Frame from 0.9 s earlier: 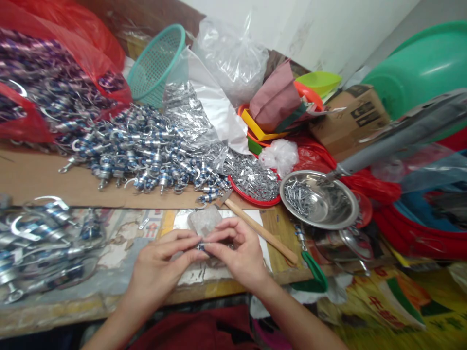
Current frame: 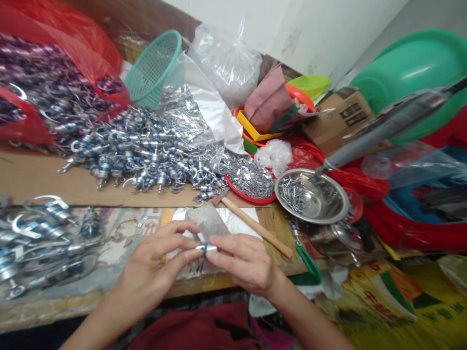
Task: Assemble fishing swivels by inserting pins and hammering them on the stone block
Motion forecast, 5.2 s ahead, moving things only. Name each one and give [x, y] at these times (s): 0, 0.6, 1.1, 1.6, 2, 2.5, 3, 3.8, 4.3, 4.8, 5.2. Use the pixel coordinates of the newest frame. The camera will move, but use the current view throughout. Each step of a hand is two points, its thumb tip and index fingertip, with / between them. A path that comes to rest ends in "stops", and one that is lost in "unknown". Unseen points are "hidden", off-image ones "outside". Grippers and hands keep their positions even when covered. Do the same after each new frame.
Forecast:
wooden-handled hammer: [253, 225] [253, 225] [253, 225] [253, 225] [253, 225] [253, 225] [248, 224] [241, 254] [253, 226] stops
left hand: [198, 250]/[202, 254] [200, 244]/[190, 217] [201, 243]/[194, 209] [199, 244]/[194, 209] [198, 245]/[194, 210] [198, 245]/[195, 210] [199, 245]/[193, 209] [199, 244]/[192, 211] [201, 243]/[202, 245] [199, 247]/[199, 233] [200, 249]/[204, 241]
right hand: [222, 262]/[209, 258] [237, 208]/[232, 208] [257, 189]/[252, 180] [200, 234]/[191, 234] [215, 239]/[201, 246] [194, 237]/[184, 231] [243, 223]/[243, 218] [252, 265]/[241, 240] [257, 189]/[251, 183] [242, 197]/[237, 195] [204, 246]/[199, 248]

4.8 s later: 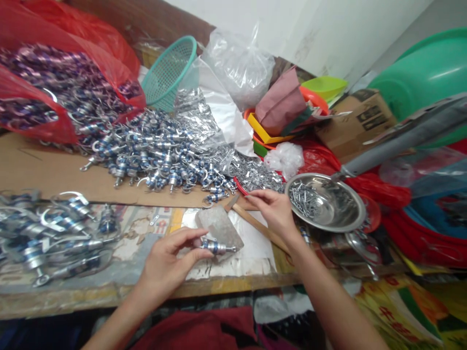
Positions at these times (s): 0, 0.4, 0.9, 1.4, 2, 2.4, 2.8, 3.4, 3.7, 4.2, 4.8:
blue and silver hooked swivel: [214, 247] [209, 249] [216, 251] [216, 256] [211, 258] [210, 248] [209, 248] [209, 248] [210, 247] [208, 246] [205, 242]
small flat metal clip: hidden hidden hidden hidden hidden hidden [214, 238] [218, 240] [218, 240] [226, 228] hidden
left hand: [208, 248]/[209, 235] [209, 251]/[214, 242] [210, 254]/[213, 254] [213, 256]/[214, 245] [214, 260]/[209, 223] [210, 251]/[204, 215] [210, 250]/[204, 214] [209, 249]/[204, 215] stops
right hand: [251, 200]/[246, 198] [214, 248]/[210, 249] [230, 268]/[215, 265] [221, 263]/[216, 257] [256, 194]/[253, 191] [254, 194]/[251, 192] [215, 238]/[213, 247] [241, 217]/[236, 212] [242, 229]/[240, 214] [235, 232]/[223, 232] [220, 258]/[205, 243]

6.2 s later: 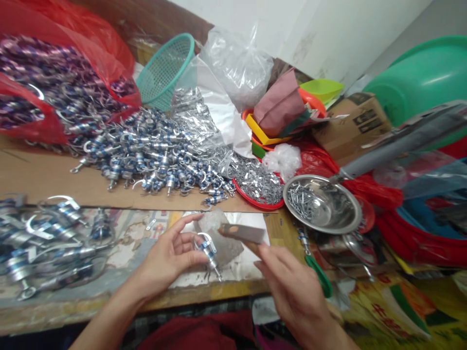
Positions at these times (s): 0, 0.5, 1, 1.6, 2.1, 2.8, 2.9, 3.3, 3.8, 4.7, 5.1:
wooden-handled hammer: [264, 255] [249, 241] [264, 240] stops
blue and silver hooked swivel: [209, 252] [204, 255] [62, 204] hidden hidden hidden hidden hidden hidden hidden hidden
blue and silver hooked swivel: hidden hidden hidden [170, 195] [212, 242] [210, 243] [211, 244] [212, 244] [210, 248] [209, 259] [209, 260]
left hand: [211, 253]/[202, 217] [199, 254]/[194, 219] [115, 188]/[116, 181] [173, 203]/[172, 194] [211, 244]/[220, 237] [206, 240]/[207, 239] [207, 240]/[208, 241] [208, 241]/[210, 245] [210, 245]/[199, 218] [209, 255]/[201, 213] [210, 253]/[201, 213]
right hand: [262, 270]/[247, 243] [248, 244]/[240, 221] [250, 204]/[246, 199] [258, 182]/[255, 182] [218, 232]/[211, 227] [222, 252]/[210, 249] [225, 255]/[209, 255] [227, 259]/[210, 258] [223, 243]/[218, 241] [263, 193]/[258, 192] [231, 226]/[226, 229]

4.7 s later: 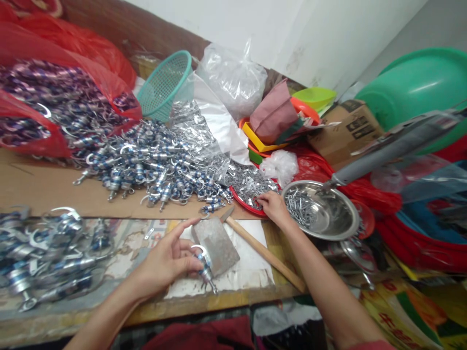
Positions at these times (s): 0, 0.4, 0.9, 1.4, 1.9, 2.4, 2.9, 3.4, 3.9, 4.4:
wooden-handled hammer: [261, 250] [261, 250] [261, 250] [261, 250] [257, 249] [260, 254] [247, 268] [257, 242] stops
blue and silver hooked swivel: [205, 267] [205, 268] [206, 269] [201, 262] [204, 267] [204, 266] [204, 267] [210, 258] [209, 256] [213, 259]
left hand: [205, 264]/[198, 221] [206, 261]/[199, 221] [204, 262]/[199, 224] [205, 261]/[200, 224] [205, 261]/[200, 224] [205, 261]/[199, 223] [205, 261]/[199, 224] [204, 254]/[208, 253] [202, 256]/[207, 238] [201, 256]/[207, 254]
right hand: [261, 199]/[256, 198] [227, 233]/[222, 237] [218, 261]/[214, 268] [208, 254]/[198, 251] [237, 238]/[233, 230] [263, 269]/[258, 243] [252, 274]/[242, 248] [261, 204]/[256, 202] [219, 238]/[213, 235] [211, 269]/[207, 249]

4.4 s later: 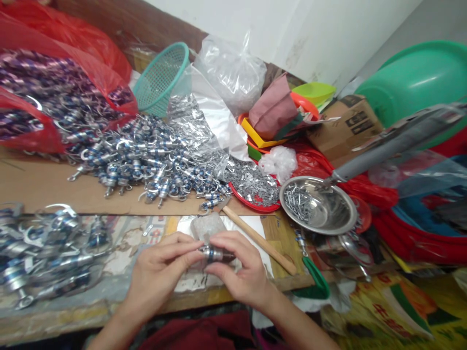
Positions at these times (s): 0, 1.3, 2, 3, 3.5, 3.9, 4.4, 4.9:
wooden-handled hammer: [257, 237] [257, 237] [257, 237] [261, 259] [253, 233] [254, 240] stops
blue and silver hooked swivel: [213, 254] [204, 261] [203, 262] [203, 262] [203, 261] [211, 255] [211, 252] [208, 256]
left hand: [200, 252]/[207, 250] [207, 254]/[204, 223] [203, 257]/[199, 219] [204, 258]/[198, 219] [203, 256]/[202, 242] [205, 252]/[209, 252] [205, 251]/[209, 238] [206, 255]/[217, 251]
right hand: [211, 264]/[207, 244] [250, 199]/[244, 193] [208, 252]/[204, 258] [263, 279]/[250, 251] [245, 239]/[240, 220] [257, 197]/[252, 195] [229, 221]/[224, 220] [215, 255]/[209, 256]

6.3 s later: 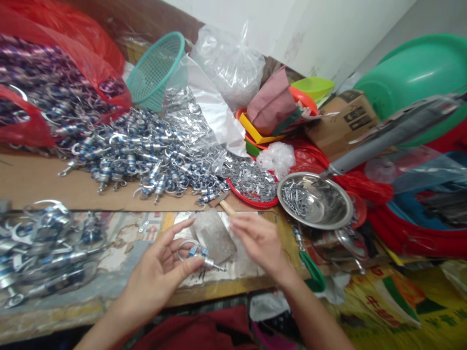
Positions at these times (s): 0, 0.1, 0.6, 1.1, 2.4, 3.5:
wooden-handled hammer: [251, 233] [251, 233] [251, 233] [251, 233] [256, 248] [253, 234]
left hand: [203, 256]/[192, 222] [202, 255]/[190, 220] [200, 252]/[192, 214] [199, 252]/[188, 211] [199, 253]/[189, 211] unknown
right hand: [238, 223]/[229, 218] [254, 203]/[247, 198] [257, 191]/[251, 187] [219, 235]/[210, 238] [262, 266]/[249, 241] [248, 196]/[247, 191]

